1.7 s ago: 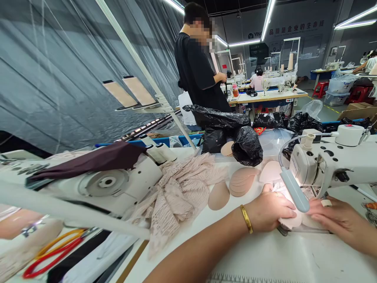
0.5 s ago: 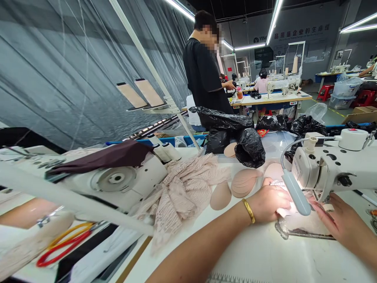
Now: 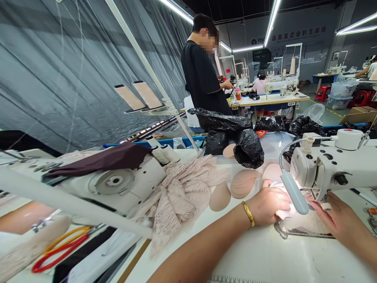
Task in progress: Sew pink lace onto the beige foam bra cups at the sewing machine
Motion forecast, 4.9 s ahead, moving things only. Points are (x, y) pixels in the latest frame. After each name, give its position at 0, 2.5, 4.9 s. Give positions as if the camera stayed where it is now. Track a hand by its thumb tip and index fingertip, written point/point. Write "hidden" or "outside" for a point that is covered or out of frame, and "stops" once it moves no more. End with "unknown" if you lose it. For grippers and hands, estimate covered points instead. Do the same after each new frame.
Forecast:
beige foam cup with pink lace: (296, 215) (273, 194) hidden
left hand: (282, 211)/(286, 215) (287, 214)/(289, 216) (246, 253)/(242, 238)
right hand: (320, 208)/(310, 206) (310, 213)/(301, 208) (271, 274)/(267, 240)

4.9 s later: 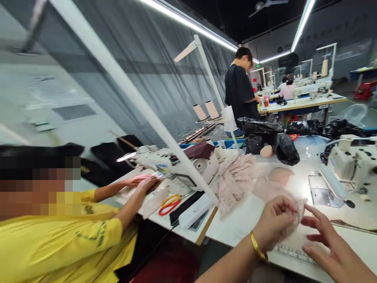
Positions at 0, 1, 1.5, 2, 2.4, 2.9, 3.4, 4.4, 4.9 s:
beige foam bra cup: (263, 185) (263, 185) (263, 185) (263, 185) (263, 185) (263, 185) (263, 185) (313, 226) (312, 201)
pink lace piece: (293, 220) (299, 241) (308, 240) (320, 214) (315, 221) (316, 219) (319, 246) (321, 248) (303, 185)
pink lace piece: (289, 220) (297, 245) (303, 247) (257, 191) (251, 191) stops
left hand: (293, 213)/(288, 207) (327, 235)/(318, 201) (334, 248)/(325, 202) (296, 201)/(298, 190) (323, 255)/(316, 255) (306, 216)/(297, 209) (313, 218)/(296, 214) (323, 236)/(329, 214) (304, 210)/(300, 211)
right hand: (311, 239)/(306, 218) outside (341, 231)/(336, 232) (352, 225)/(348, 217) (325, 210)/(324, 219) (338, 224)/(333, 224) unknown

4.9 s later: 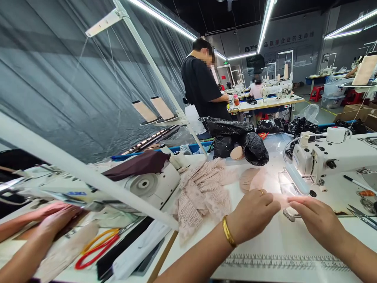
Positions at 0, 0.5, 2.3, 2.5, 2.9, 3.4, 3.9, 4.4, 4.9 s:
beige foam bra cup: (282, 202) (292, 202) (293, 194) (290, 197) (277, 214) (282, 245) (293, 238) (311, 231) (301, 212)
pink lace piece: (272, 187) (271, 192) (274, 184) (273, 185) (264, 215) (278, 237) (288, 239) (311, 232) (308, 230)
left hand: (274, 213)/(271, 216) (289, 209)/(286, 210) (291, 194)/(293, 194) (285, 199)/(293, 196) (251, 220)/(250, 208) (267, 220)/(271, 217) (280, 220)/(284, 216) (313, 260)/(312, 250) (293, 227)/(294, 226)
right hand: (301, 211)/(288, 208) (312, 206)/(296, 206) (310, 200)/(304, 205) (301, 200)/(297, 201) (291, 208)/(289, 194) (303, 248)/(302, 219) (308, 233)/(309, 209) (317, 233)/(309, 206) (309, 206)/(299, 208)

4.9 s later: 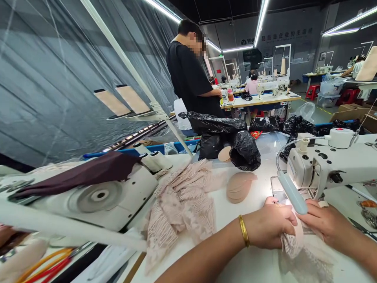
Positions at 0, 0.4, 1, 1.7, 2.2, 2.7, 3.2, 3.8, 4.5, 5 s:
beige foam bra cup: (298, 230) (299, 228) (294, 221) (292, 213) (288, 203) (293, 217) (297, 221) (297, 217) stops
pink lace piece: (305, 252) (306, 250) (302, 242) (300, 228) (300, 220) (292, 215) (297, 219) stops
left hand: (288, 247)/(289, 246) (289, 242)/(289, 243) (278, 222)/(282, 228) (283, 210)/(284, 217) (289, 209)/(287, 214) (288, 228)/(290, 217) (284, 225)/(287, 223) unknown
right hand: (306, 220)/(295, 223) (307, 220)/(297, 219) (310, 223)/(297, 222) (313, 221)/(303, 224) (316, 207)/(307, 203) (310, 224)/(295, 211) (314, 213)/(301, 210) (314, 211)/(300, 209) (313, 210)/(311, 215) (311, 211)/(307, 211)

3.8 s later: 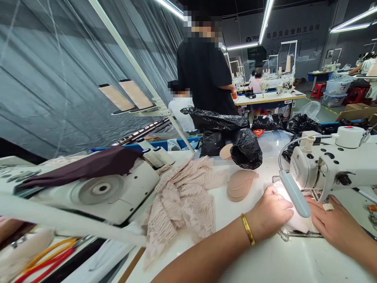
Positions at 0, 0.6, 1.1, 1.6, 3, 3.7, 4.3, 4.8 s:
beige foam bra cup: (299, 219) (299, 218) (298, 218) (287, 201) (280, 180) stops
pink lace piece: (299, 219) (299, 220) (298, 219) (289, 204) hidden hidden hidden hidden
pink lace piece: (199, 214) (199, 214) (199, 214) (199, 214) outside (263, 272) (258, 251) (260, 261)
beige foam bra cup: hidden hidden hidden hidden hidden hidden (244, 185) (261, 243)
right hand: (317, 214)/(302, 211) (316, 212)/(313, 217) (314, 213)/(310, 213) (315, 224)/(303, 225) outside/(276, 235) (281, 235)/(284, 248) (283, 227)/(281, 242) (292, 222)/(279, 230)

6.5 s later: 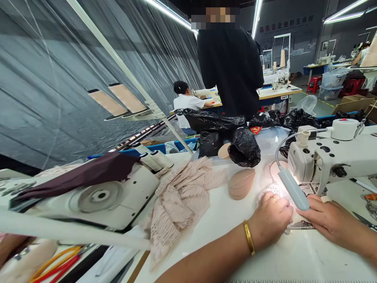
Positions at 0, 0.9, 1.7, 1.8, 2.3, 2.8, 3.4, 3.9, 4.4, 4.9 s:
pink lace piece: (274, 197) (289, 212) (283, 198) (280, 198) (266, 227) (277, 245) (281, 237) (298, 260) (287, 242) (296, 247)
beige foam bra cup: (292, 211) (292, 208) (284, 196) (282, 196) (274, 249) (286, 255) (288, 242) (301, 264) (295, 247) (299, 250)
left hand: (290, 217)/(286, 217) (290, 208)/(288, 202) (277, 194)/(282, 194) (276, 200)/(283, 198) (270, 250)/(268, 228) outside/(283, 233) (288, 257)/(290, 231) outside/(299, 234) (271, 229)/(278, 221) outside/(307, 273)
right hand: (309, 215)/(296, 213) (311, 207)/(309, 218) (308, 211)/(302, 215) (302, 211)/(297, 208) (285, 268)/(278, 246) (302, 243)/(297, 209) (306, 239)/(305, 215) (310, 231)/(302, 214) (309, 241)/(303, 212) (317, 246)/(308, 215)

